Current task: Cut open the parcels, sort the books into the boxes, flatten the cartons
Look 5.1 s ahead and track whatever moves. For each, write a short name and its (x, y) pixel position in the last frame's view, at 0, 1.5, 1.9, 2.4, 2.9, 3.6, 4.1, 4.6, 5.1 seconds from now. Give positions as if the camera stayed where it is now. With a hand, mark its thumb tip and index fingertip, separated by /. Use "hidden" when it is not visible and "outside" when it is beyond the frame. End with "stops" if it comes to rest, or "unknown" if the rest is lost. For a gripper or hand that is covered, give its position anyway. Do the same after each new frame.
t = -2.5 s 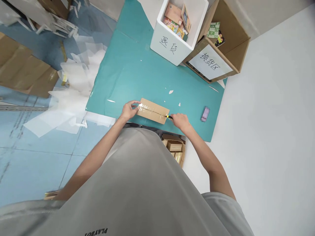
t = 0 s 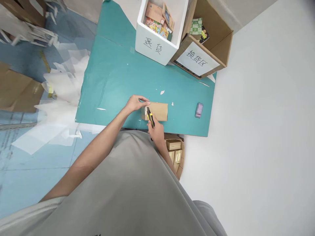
black and yellow utility knife: (151, 118) (148, 118) (147, 118) (149, 126) (170, 121) (166, 123) (163, 131) (166, 126) (165, 127)
left hand: (150, 104)/(148, 102) (151, 106)/(148, 104) (151, 107)/(148, 105) (150, 106)/(148, 105) (153, 108)/(150, 104) (155, 113)/(153, 105) stops
right hand: (149, 122)/(152, 113) (150, 125)/(152, 115) (149, 124)/(151, 113) (152, 134)/(153, 123) (169, 124)/(173, 118) (165, 129)/(170, 121) (162, 138)/(167, 129) (166, 132)/(169, 124) (165, 134)/(169, 126)

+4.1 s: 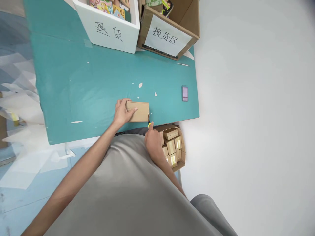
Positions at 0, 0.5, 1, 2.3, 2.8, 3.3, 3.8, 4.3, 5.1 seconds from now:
small brown cardboard parcel: (137, 111) (137, 112) (137, 111) (137, 112) (137, 112) (137, 110) (124, 112) (115, 113) (135, 113)
black and yellow utility knife: (150, 126) (150, 120) (151, 121) (151, 125) (151, 126) (153, 125) (159, 118) (140, 115) (131, 116)
left hand: (136, 109)/(132, 102) (136, 109)/(132, 102) (136, 109)/(131, 102) (136, 110)/(131, 103) (136, 110)/(131, 103) (136, 109)/(131, 102) (115, 111)/(109, 102) (93, 115)/(91, 111) (122, 121)/(120, 112)
right hand: (150, 133)/(153, 122) (152, 126)/(154, 117) (152, 129)/(154, 119) (151, 132)/(154, 122) (152, 133)/(153, 123) (152, 124)/(155, 116) (156, 121)/(156, 117) (139, 113)/(138, 113) (132, 117)/(134, 114)

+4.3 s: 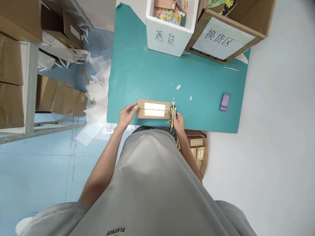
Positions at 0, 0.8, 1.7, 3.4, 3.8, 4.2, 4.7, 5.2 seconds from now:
small brown cardboard parcel: (154, 109) (169, 113) (169, 112) (186, 115) (178, 113) (173, 110) (169, 113) (169, 113)
black and yellow utility knife: (173, 115) (166, 115) (170, 113) (219, 120) (199, 120) (193, 110) (185, 112) (165, 125)
left hand: (139, 107)/(138, 104) (157, 117)/(157, 109) (157, 117)/(157, 109) (172, 115)/(173, 109) (161, 113)/(161, 110) (155, 100)/(155, 95) (160, 109)/(159, 108) (160, 109)/(158, 108)
right hand: (173, 113)/(172, 114) (167, 116)/(168, 114) (174, 113)/(171, 113) (218, 122)/(217, 123) (194, 115)/(195, 120) (187, 110)/(188, 113) (182, 114)/(183, 111) (164, 130)/(166, 122)

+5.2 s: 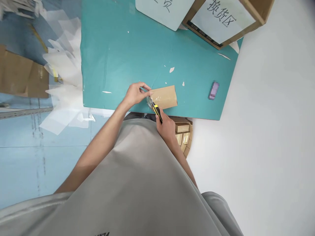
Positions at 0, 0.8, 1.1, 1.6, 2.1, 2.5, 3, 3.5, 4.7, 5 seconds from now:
black and yellow utility knife: (157, 111) (157, 109) (155, 107) (183, 102) (179, 107) (177, 110) (176, 109) (178, 108) (182, 103) (183, 100)
left hand: (153, 93)/(150, 91) (154, 94)/(151, 91) (154, 93)/(150, 91) (153, 91)/(151, 90) (158, 91)/(155, 84) (158, 91)/(156, 85) (158, 91)/(155, 86) (158, 92)/(155, 86) (160, 92)/(154, 88) (161, 92)/(154, 88)
right hand: (157, 116)/(159, 108) (158, 116)/(159, 107) (157, 115)/(158, 105) (180, 107)/(182, 100) unknown

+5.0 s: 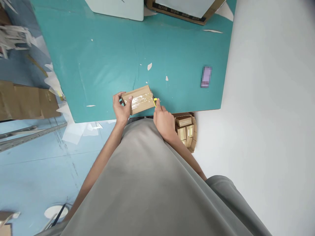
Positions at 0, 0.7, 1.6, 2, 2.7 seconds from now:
black and yellow utility knife: (156, 102) (156, 103) (158, 106) (160, 108) (177, 95)
left hand: (132, 97)/(125, 94) (131, 98)/(126, 95) (132, 99)/(126, 96) (134, 100)/(128, 96) (129, 100)/(121, 98)
right hand: (158, 112)/(159, 97) (159, 111)/(159, 97) (162, 117)/(159, 101) (162, 119)/(161, 104) (176, 99)/(181, 92)

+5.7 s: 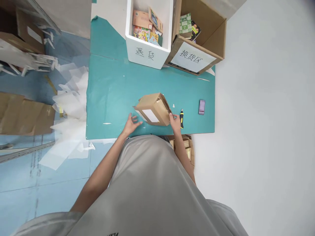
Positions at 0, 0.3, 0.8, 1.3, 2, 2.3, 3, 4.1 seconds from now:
small brown cardboard parcel: hidden (149, 103) (150, 106) (153, 110) (152, 108) (157, 107) (180, 108) (180, 108)
white foam wrapping sleeve: hidden hidden (151, 106) (152, 110) (164, 109) (181, 111) (184, 115) (174, 109)
small pink books: hidden hidden hidden hidden (164, 107) (183, 108) (178, 118) (177, 115)
left hand: (143, 122)/(134, 113) (136, 115)/(127, 104) (147, 107)/(143, 102) (145, 113)/(147, 109) (148, 110)/(149, 106) (158, 110)/(150, 95) (173, 120)/(165, 114) (170, 119)/(166, 116)

